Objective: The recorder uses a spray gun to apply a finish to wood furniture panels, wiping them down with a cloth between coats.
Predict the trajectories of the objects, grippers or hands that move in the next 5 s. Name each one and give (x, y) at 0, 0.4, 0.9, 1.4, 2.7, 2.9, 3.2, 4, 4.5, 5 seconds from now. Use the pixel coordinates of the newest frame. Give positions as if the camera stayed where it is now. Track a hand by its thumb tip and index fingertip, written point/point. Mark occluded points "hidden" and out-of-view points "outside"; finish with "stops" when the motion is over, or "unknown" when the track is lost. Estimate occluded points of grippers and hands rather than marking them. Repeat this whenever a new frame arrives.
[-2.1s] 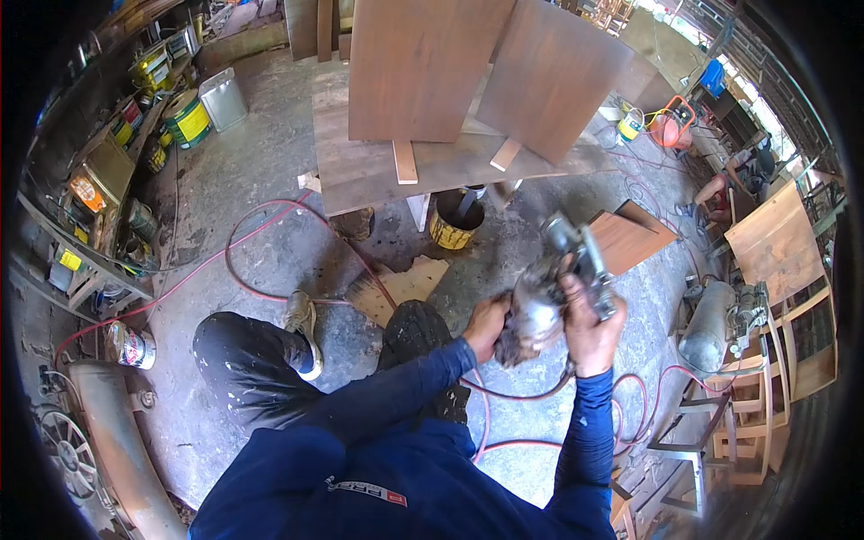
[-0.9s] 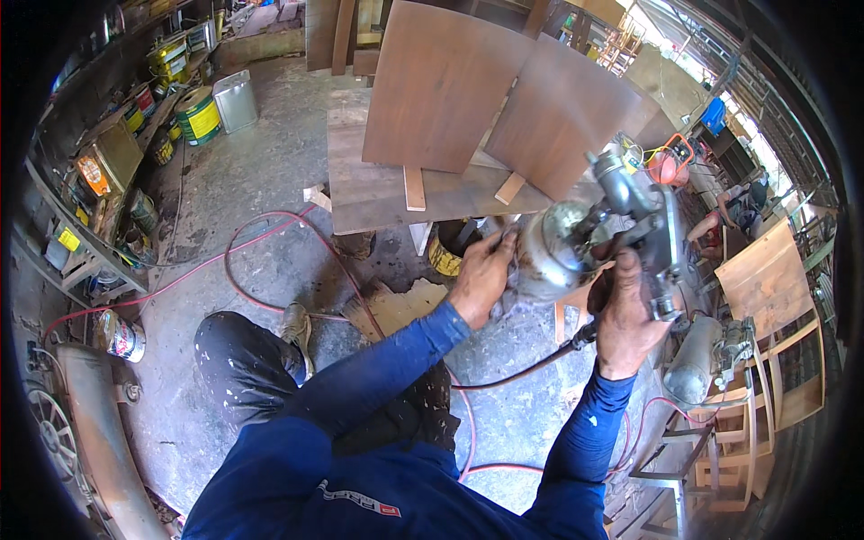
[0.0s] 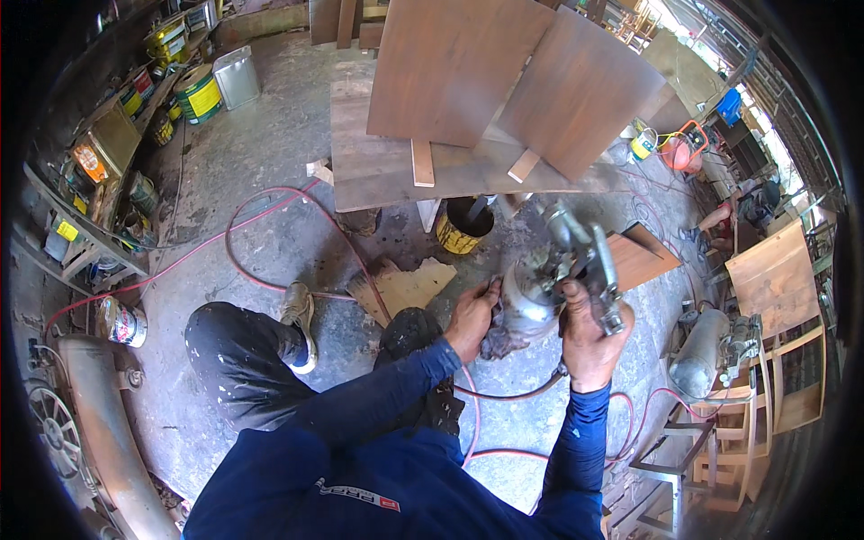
metal spray gun with paint cup: (556, 277) (614, 206) (524, 254) (547, 184) (658, 192) (614, 261) (561, 308) (522, 266) (527, 264) (483, 251)
stained grey cloth: (499, 339) (512, 262) (523, 327) (511, 263) (570, 258) (550, 322) (516, 363) (482, 349) (484, 350) (448, 335)
left hand: (496, 284)/(506, 285) (518, 199)/(528, 199) (506, 281)/(519, 270) (493, 207)/(506, 195) (563, 188)/(574, 197) (543, 265)/(551, 266) (510, 322)/(519, 317) (468, 300)/(480, 296) (476, 302)/(489, 297) (431, 295)/(444, 287)
right hand: (568, 283)/(569, 286) (627, 229)/(633, 216) (531, 267)/(541, 248) (554, 207)/(576, 189) (676, 180)/(672, 180) (625, 251)/(621, 250) (566, 296)/(571, 295) (520, 271)/(524, 269) (521, 261)/(526, 261) (475, 252)/(480, 246)

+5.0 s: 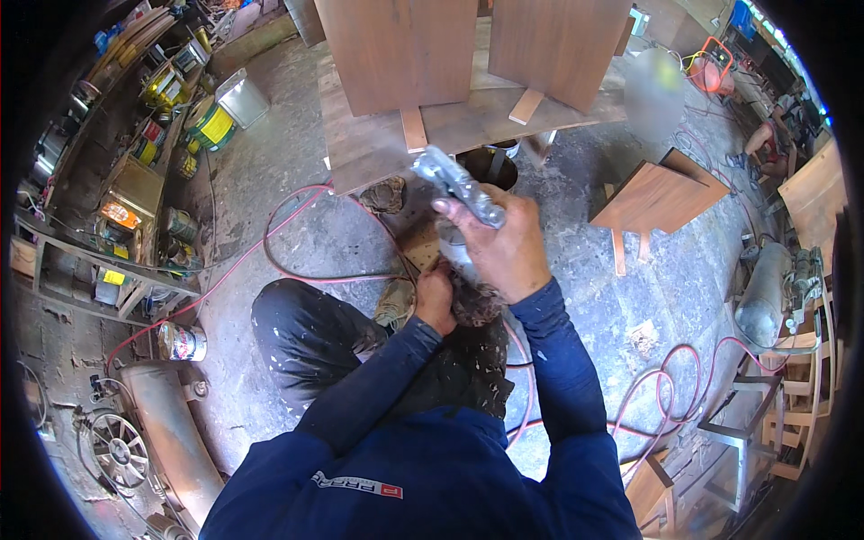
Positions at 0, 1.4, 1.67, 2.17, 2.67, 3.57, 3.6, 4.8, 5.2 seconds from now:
metal spray gun with paint cup: (459, 205) (595, 367) (598, 369) (597, 372) (576, 360) (651, 253) (651, 256) (628, 298) (723, 268)
stained grey cloth: (474, 301) (374, 118) (422, 104) (487, 109) (459, 132) (568, 295) (567, 298) (564, 362) (612, 306)
brown wood panel on stick foot: (401, 47) (386, 7) stops
brown wood panel on stick foot: (556, 47) (556, 47) (556, 47) outside (540, 12) (597, 79) stops
left hand: (449, 261)/(462, 251) (420, 96)/(414, 93) (470, 95)/(465, 95) (533, 115)/(531, 108) (515, 140)/(505, 128) (568, 238)/(586, 251) (570, 236)/(589, 251) (567, 308)/(576, 319) (619, 239)/(627, 247)
right hand: (446, 208)/(458, 201) (598, 367)/(596, 370) (597, 365)/(606, 368) (595, 369)/(606, 371) (574, 356)/(587, 349) (665, 259)/(654, 258) (666, 258)/(654, 255) (646, 284)/(639, 293) (745, 292)/(728, 284)

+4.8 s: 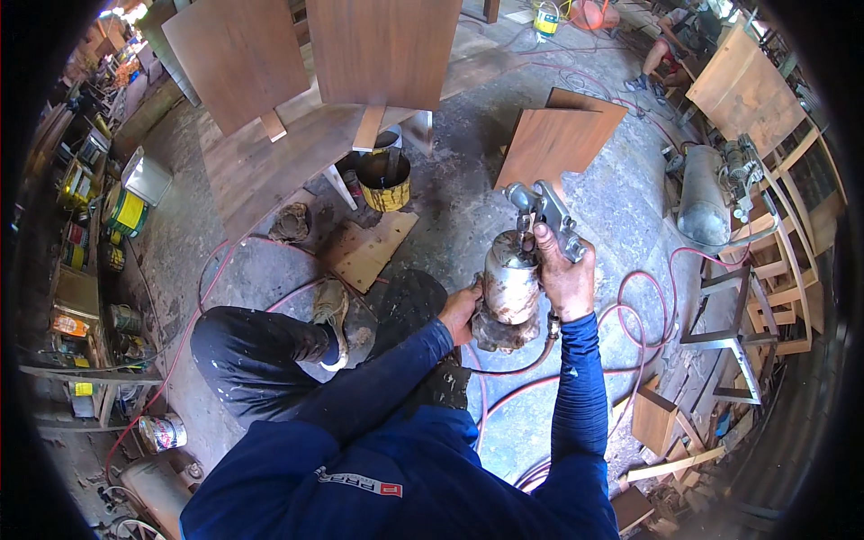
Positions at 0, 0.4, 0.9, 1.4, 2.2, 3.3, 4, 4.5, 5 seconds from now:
metal spray gun with paint cup: (527, 247) (609, 175) (629, 123) (524, 218) (313, 131) (369, 202) (455, 248) (462, 224) (470, 171)
stained grey cloth: (501, 332) (521, 261) (520, 223) (508, 306) (419, 270) (366, 162) (335, 164) (349, 167) (362, 150)
brown wood panel on stick foot: (382, 49) (382, 49) (382, 49) (382, 49) (382, 49) (377, 32) (346, 26) (335, 31) (337, 27)
left hand: (483, 279)/(498, 286) (502, 192)/(517, 197) (497, 148)/(514, 150) (491, 236)/(522, 244) (410, 201)/(439, 200) (390, 133)/(384, 131) (385, 127)/(372, 121) (388, 121)/(375, 124) (368, 143)/(334, 141)
right hand: (539, 226)/(538, 238) (645, 189)/(625, 190) (670, 151)/(643, 147) (519, 219)/(546, 212) (299, 137)/(353, 125) (353, 198)/(382, 210) (443, 242)/(449, 242) (455, 206)/(463, 216) (471, 151)/(476, 162)

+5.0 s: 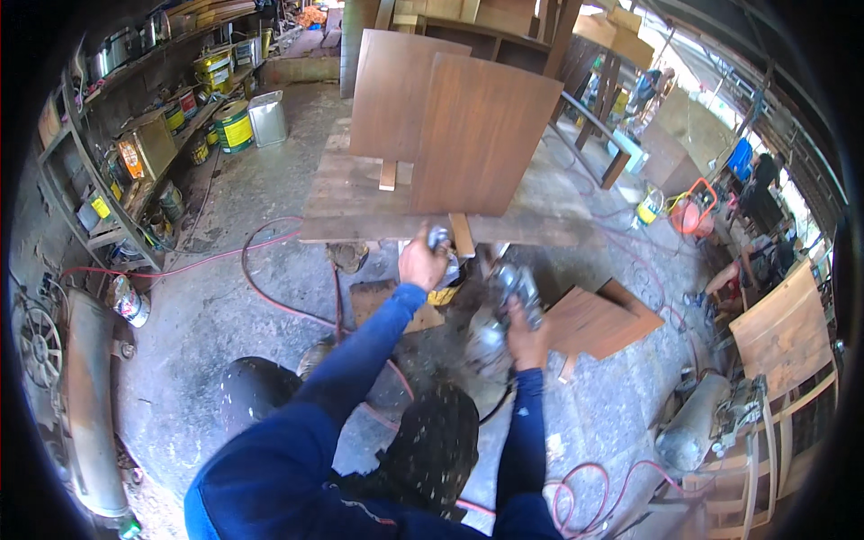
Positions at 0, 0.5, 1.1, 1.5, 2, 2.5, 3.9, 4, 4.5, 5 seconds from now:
metal spray gun with paint cup: (504, 313) (581, 278) (583, 287) (607, 280) (582, 289) (578, 265) (570, 341) (566, 348) (510, 363) (506, 296)
stained grey cloth: (439, 246) (477, 294) (498, 358) (508, 355) (504, 371) (499, 352) (359, 199) (357, 197) (304, 170) (290, 167)
brown wood panel on stick foot: (391, 97) (391, 97) (391, 97) (391, 97) (391, 97) (391, 97) (400, 94) (404, 95) (383, 108) (370, 107)
left hand: (446, 244)/(424, 225) (470, 265)/(486, 256) (514, 299)/(523, 321) (522, 290)/(532, 306) (511, 306)/(521, 328) (505, 286)/(519, 304) (401, 176)/(396, 176) (397, 171)/(395, 173) (343, 153)/(342, 155) (332, 152)/(334, 144)
right hand: (513, 299)/(512, 309) (606, 266)/(600, 267) (597, 292)/(592, 293) (624, 289)/(616, 284) (591, 291)/(589, 293) (590, 271)/(588, 273) (598, 356)/(607, 354) (585, 358)/(592, 366) (519, 362)/(529, 380) (522, 321)/(536, 319)

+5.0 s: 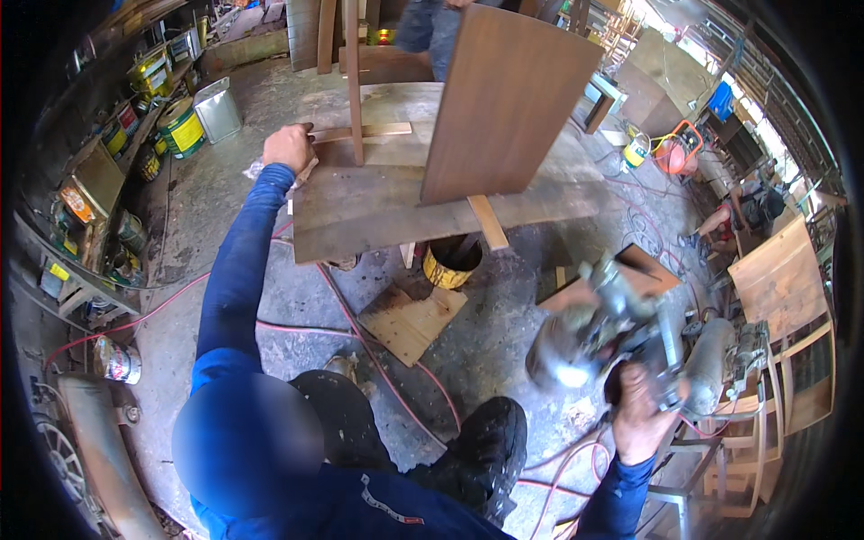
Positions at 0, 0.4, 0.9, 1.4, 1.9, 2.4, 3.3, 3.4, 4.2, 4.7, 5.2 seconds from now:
metal spray gun with paint cup: (601, 331) (657, 326) (725, 306) (681, 274) (684, 272) (613, 352) (685, 326) (681, 315) (705, 291) (721, 291) (690, 305)
stained grey cloth: (259, 170) (450, 316) (592, 351) (570, 338) (570, 335) (567, 396) (592, 370) (592, 364) (616, 348) (620, 345) (597, 359)
brown wood panel on stick foot: (355, 78) (385, 115) stops
left hand: (309, 141)/(309, 130) (478, 276)/(459, 240) (594, 291)/(595, 274) (576, 278)/(578, 267) (579, 275)/(577, 263) (556, 354)/(560, 342) (595, 333)/(599, 315) (594, 327)/(599, 310) (626, 306)/(633, 292) (631, 299)/(638, 289) (602, 319)/(605, 302)
right hand: (628, 364)/(633, 353) (665, 331)/(669, 311) (736, 316)/(726, 302) (700, 265)/(680, 264) (702, 263)/(682, 260) (613, 352)/(617, 337) (694, 340)/(691, 334) (688, 324)/(685, 322) (730, 291)/(721, 283) (747, 290)/(734, 279) (711, 306)/(693, 304)

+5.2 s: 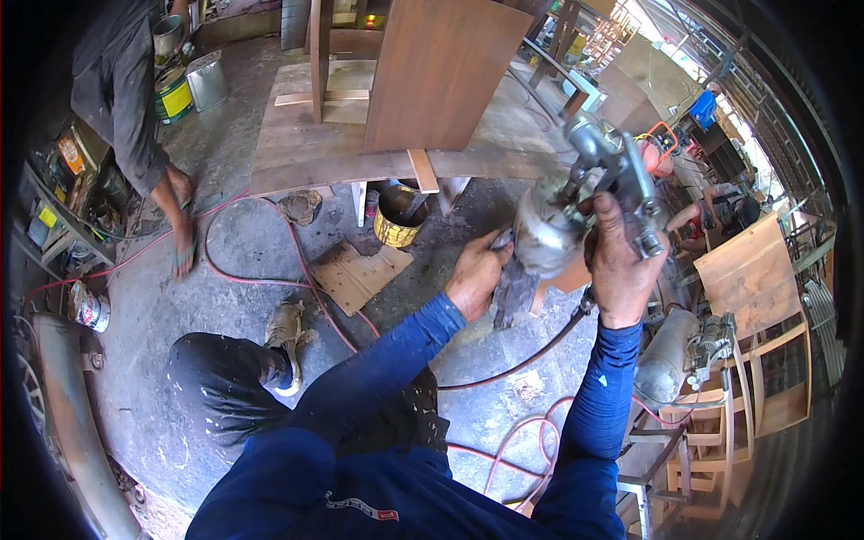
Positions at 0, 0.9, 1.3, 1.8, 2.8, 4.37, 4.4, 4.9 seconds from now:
metal spray gun with paint cup: (583, 200) (580, 190) (577, 196) (505, 259) (543, 256) (425, 324) (430, 334) (384, 361)
stained grey cloth: (514, 289) (518, 289) (521, 293) (501, 334) (486, 301) (407, 377) (413, 386) (431, 391)
left hand: (515, 246)/(523, 234) (516, 239)/(527, 225) (520, 248)/(530, 233) (494, 298)/(503, 294) (486, 276)/(490, 265) (380, 326)/(404, 318) (382, 334)/(406, 326) (360, 344)/(384, 338)
right hand: (604, 195)/(592, 204) (585, 205)/(592, 197) (580, 205)/(589, 201) (502, 265)/(510, 253) (544, 270)/(557, 257) (439, 344)/(450, 319) (443, 352)/(457, 323) (420, 246)/(420, 225)

